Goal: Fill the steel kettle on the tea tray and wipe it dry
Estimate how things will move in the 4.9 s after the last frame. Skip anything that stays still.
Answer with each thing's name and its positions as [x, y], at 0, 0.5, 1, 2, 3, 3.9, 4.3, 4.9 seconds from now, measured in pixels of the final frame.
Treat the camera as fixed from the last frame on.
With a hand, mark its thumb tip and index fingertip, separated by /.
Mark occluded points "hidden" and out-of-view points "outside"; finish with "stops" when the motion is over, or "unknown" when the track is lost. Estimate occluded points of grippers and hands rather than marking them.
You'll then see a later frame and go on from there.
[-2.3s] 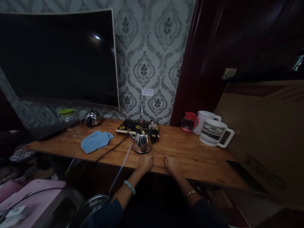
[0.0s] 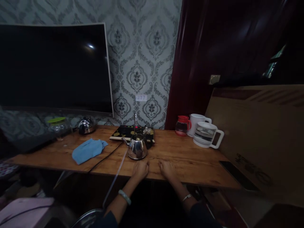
light blue cloth: [88, 151] [88, 151] [88, 151] [88, 151] [88, 151] [88, 151] [88, 151] [104, 155]
left hand: [146, 165]/[149, 165] [146, 165]/[149, 165] [147, 165]/[150, 166] [138, 155]/[141, 158] [139, 157]/[141, 158] [136, 157]/[139, 161] [104, 144]/[102, 142] unknown
right hand: [161, 163]/[159, 165] [161, 164]/[160, 166] [160, 164]/[159, 167] [178, 153]/[172, 152] [174, 156]/[173, 155] stops

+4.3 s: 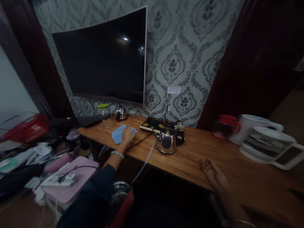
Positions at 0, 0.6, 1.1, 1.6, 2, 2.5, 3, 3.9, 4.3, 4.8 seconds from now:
light blue cloth: [122, 134] [136, 141] [155, 149] [170, 142] [154, 152] [163, 145] [174, 146] [122, 132] stops

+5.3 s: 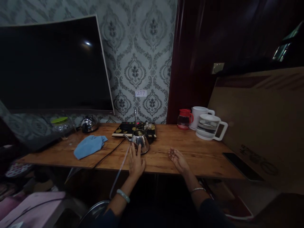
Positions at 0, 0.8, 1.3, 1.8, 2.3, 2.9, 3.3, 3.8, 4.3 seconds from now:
right hand: [173, 151]/[172, 149] [173, 151]/[172, 149] [168, 150]/[168, 148] [150, 146]/[153, 138] [149, 146]/[150, 138] [150, 148]/[151, 138] [150, 148]/[154, 138] [151, 149]/[156, 137] unknown

